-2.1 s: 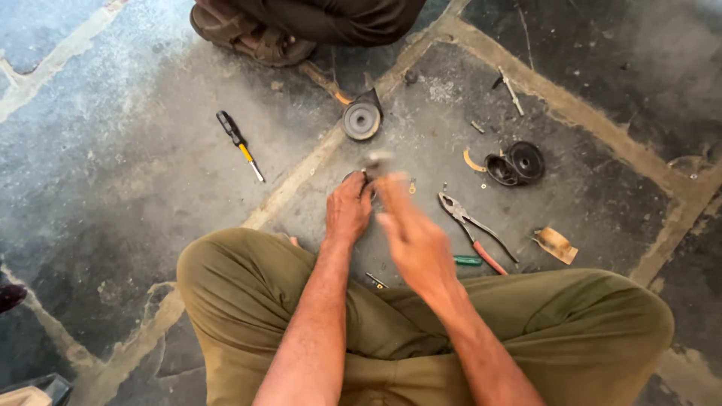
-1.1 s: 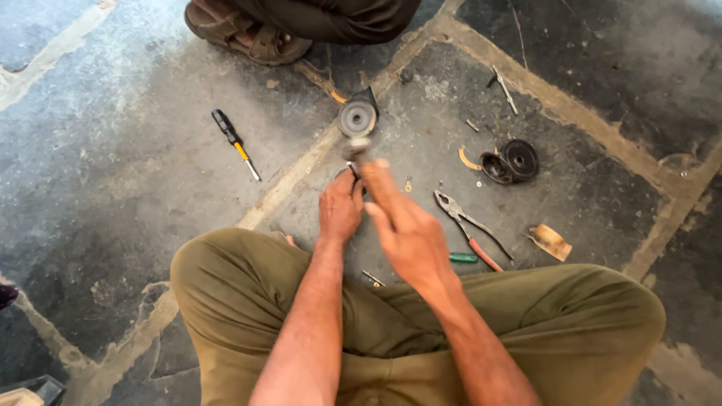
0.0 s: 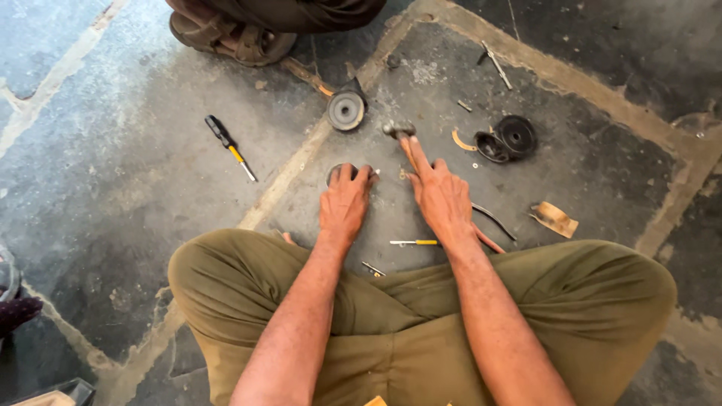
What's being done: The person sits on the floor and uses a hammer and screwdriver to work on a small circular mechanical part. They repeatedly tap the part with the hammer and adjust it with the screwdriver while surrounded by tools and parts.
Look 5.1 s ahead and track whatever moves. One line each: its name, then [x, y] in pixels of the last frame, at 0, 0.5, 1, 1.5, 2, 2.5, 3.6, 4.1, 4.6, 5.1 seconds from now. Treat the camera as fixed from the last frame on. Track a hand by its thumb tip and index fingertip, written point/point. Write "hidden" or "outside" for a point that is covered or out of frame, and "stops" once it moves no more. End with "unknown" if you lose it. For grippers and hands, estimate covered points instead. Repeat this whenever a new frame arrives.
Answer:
ball-peen hammer with wooden handle: [420, 171] [419, 171] [419, 171] [419, 171] [419, 171] [419, 171] [381, 198] [375, 186] [379, 169] [390, 185]
thin dark metal punch rod: [372, 175] [363, 173] [390, 181] [394, 188] [390, 187] [367, 186] [356, 169] [360, 170] [355, 159] [360, 160]
small round metal mechanical part: [345, 179] [351, 182] [344, 184] [359, 185] [365, 183] [360, 183] [357, 181] [361, 185] [356, 176] [358, 179]
left hand: [374, 181]/[369, 174] [358, 191]/[364, 172] [349, 190]/[348, 176] [362, 188]/[363, 174] [368, 189]/[369, 175] [372, 193]/[375, 173] [375, 176]/[366, 172] [372, 173]/[367, 171] stops
right hand: [410, 177]/[415, 137] [371, 171]/[377, 167] [415, 175]/[419, 175] [399, 186]/[406, 182] [392, 189]/[401, 186] [367, 185]/[372, 182] [379, 213]/[388, 172] [378, 200]/[385, 152] [382, 189]/[391, 142] [391, 200]/[401, 158]

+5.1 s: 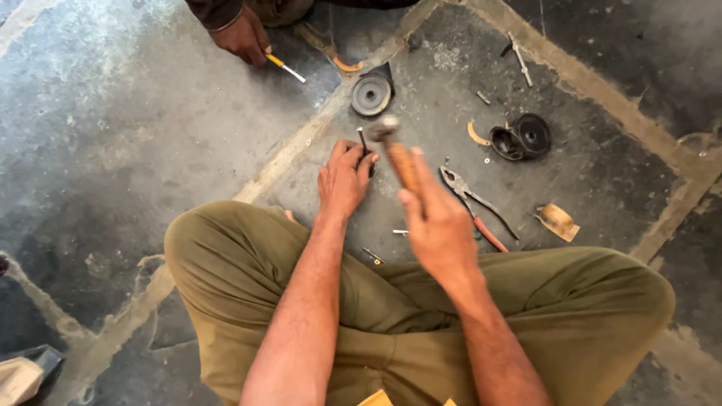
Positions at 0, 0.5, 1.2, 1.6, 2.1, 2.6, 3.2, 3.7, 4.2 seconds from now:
ball-peen hammer with wooden handle: [408, 178] [449, 171] [456, 185] stops
thin dark metal punch rod: [364, 143] [368, 166] [405, 178] [419, 178] [407, 190] [387, 207] [404, 193] [394, 191] [389, 174]
small round metal mechanical part: [360, 164] [358, 166] [372, 183] [366, 187] [369, 188] [369, 208] [385, 189] [383, 185] hidden
left hand: [372, 161]/[368, 157] [378, 172]/[373, 165] [363, 195]/[365, 160] [352, 189]/[366, 165] [369, 198]/[366, 164] [364, 216]/[373, 189] [380, 195]/[391, 174] [384, 198]/[392, 172] [393, 184]/[391, 183]
right hand: [404, 192]/[420, 149] [439, 180]/[456, 148] [415, 180]/[418, 170] [429, 186]/[435, 180] [412, 195]/[418, 194] [399, 212]/[403, 214] [414, 186]/[416, 175] [401, 182]/[405, 171] [433, 151]/[450, 144]

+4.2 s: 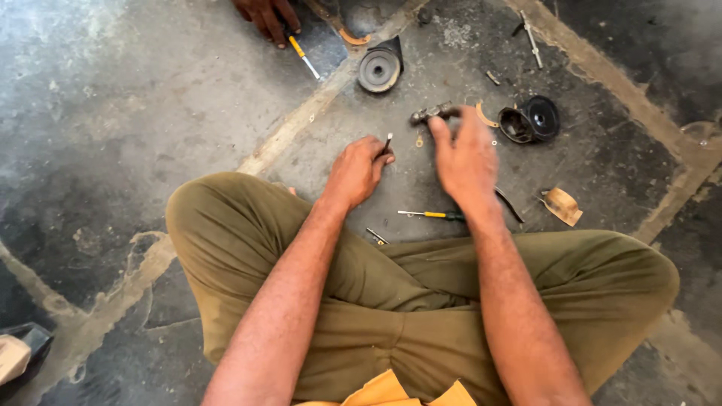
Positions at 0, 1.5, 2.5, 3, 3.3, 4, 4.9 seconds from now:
ball-peen hammer with wooden handle: [453, 161] [437, 174] [461, 175] [429, 170] [428, 173] [478, 182] [487, 158]
thin dark metal punch rod: [386, 145] [391, 144] [385, 137] [380, 139] [375, 137] [368, 137] [374, 139]
left hand: [389, 157]/[387, 155] [393, 152]/[387, 146] [389, 151]/[384, 148] [386, 148]/[384, 142] [384, 144]/[380, 139] [376, 148]/[375, 144] [384, 147]/[385, 141]
right hand: [432, 123]/[451, 116] [428, 181]/[452, 136] [439, 179]/[476, 136] [417, 179]/[437, 133] [415, 181]/[434, 138] [451, 181]/[494, 140] [475, 158]/[503, 118]

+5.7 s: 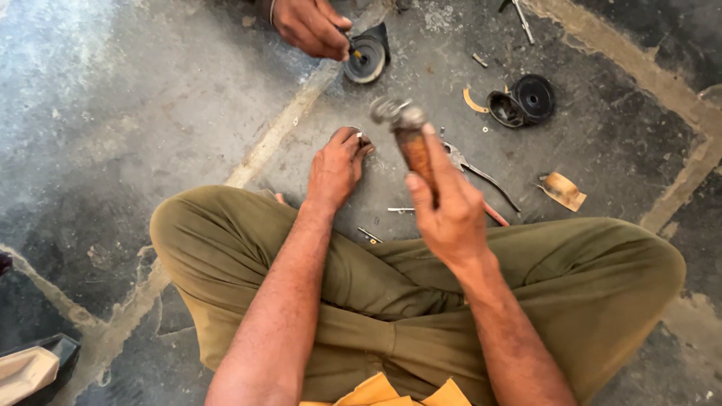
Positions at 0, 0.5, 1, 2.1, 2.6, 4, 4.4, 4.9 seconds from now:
ball-peen hammer with wooden handle: [421, 167] [402, 177] [362, 170] [436, 152] [438, 176] [374, 173] [436, 146] [420, 153]
thin dark metal punch rod: [361, 140] [358, 139] hidden [357, 137] [353, 133] [340, 130] [341, 127] [353, 135]
left hand: [370, 149]/[365, 143] [362, 147]/[362, 139] [353, 144]/[354, 132] [364, 142]/[359, 137] [362, 143]/[357, 139] [343, 141]/[339, 140] [353, 135]/[350, 133] [363, 143]/[355, 141]
right hand: [406, 173]/[426, 127] [389, 181]/[405, 136] [358, 179]/[370, 130] [426, 156]/[449, 111] [424, 179]/[453, 133] [349, 171]/[362, 122] [424, 144]/[448, 102] [406, 154]/[426, 111]

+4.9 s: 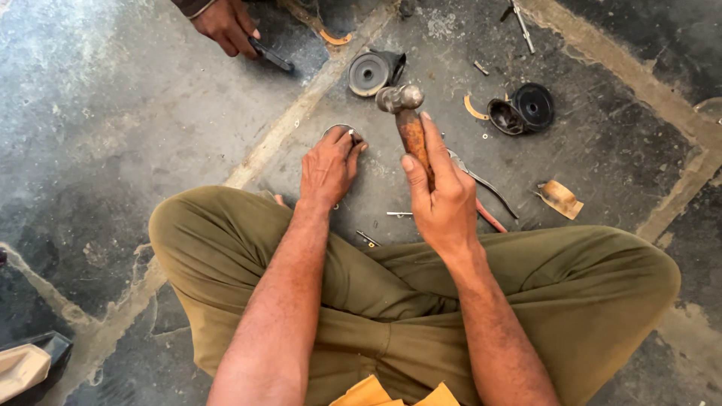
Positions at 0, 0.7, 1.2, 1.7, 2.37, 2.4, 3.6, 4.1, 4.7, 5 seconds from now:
ball-peen hammer with wooden handle: [420, 156] [411, 156] [411, 158] [415, 169] [415, 169] [415, 169] [415, 169] [415, 169] [412, 164] [409, 163]
thin dark metal punch rod: [353, 138] [351, 134] [347, 133] [360, 150] [406, 166] [407, 166] [394, 166] [372, 154] [367, 148] [366, 149]
small round metal mechanical part: [341, 141] [345, 144] [342, 144] [356, 158] [363, 163] [364, 163] [363, 160] stops
left hand: [363, 145]/[355, 144] [361, 146]/[356, 145] [361, 143]/[358, 140] [371, 173]/[374, 152] [370, 167]/[368, 150] [370, 167]/[368, 150] [361, 168]/[371, 148] [371, 166]/[374, 147] [377, 158]/[379, 150] [377, 157]/[379, 149]
right hand: [406, 156]/[426, 114] [398, 168]/[423, 118] [396, 161]/[408, 123] [367, 148]/[376, 133] [432, 158]/[442, 160] [436, 159]/[446, 161] [407, 149]/[419, 155] [378, 143]/[393, 151] [394, 167]/[418, 150] [391, 169]/[415, 152]

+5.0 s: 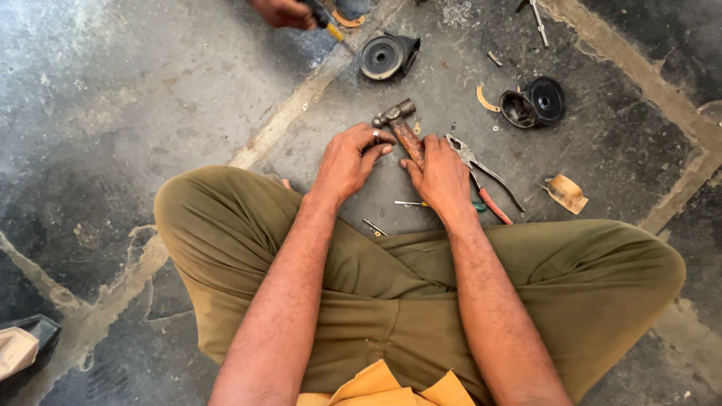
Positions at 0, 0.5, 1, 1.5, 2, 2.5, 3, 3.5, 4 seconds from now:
ball-peen hammer with wooden handle: [419, 156] [422, 152] [445, 105] [449, 95] [461, 103] [448, 138] [435, 157] stops
thin dark metal punch rod: [376, 139] [376, 129] [371, 127] [374, 118] [374, 116] [375, 128] [391, 147] [402, 160] [403, 169]
small round metal mechanical part: [369, 148] [370, 144] hidden hidden hidden [362, 143] [369, 154] [352, 145] [354, 148]
left hand: [387, 148]/[389, 140] [386, 144]/[387, 134] [381, 140]/[381, 132] [380, 137]/[379, 129] [378, 136]/[378, 128] [380, 147]/[376, 136] [371, 173]/[377, 133] [355, 154]/[349, 122] [354, 156]/[349, 125]
right hand: [400, 161]/[425, 144] [407, 150]/[425, 133] [436, 131]/[445, 69] [431, 122]/[434, 63] [440, 113]/[467, 39] [432, 139]/[445, 105] [385, 149]/[391, 125] [411, 169]/[420, 163] [421, 181]/[430, 177]

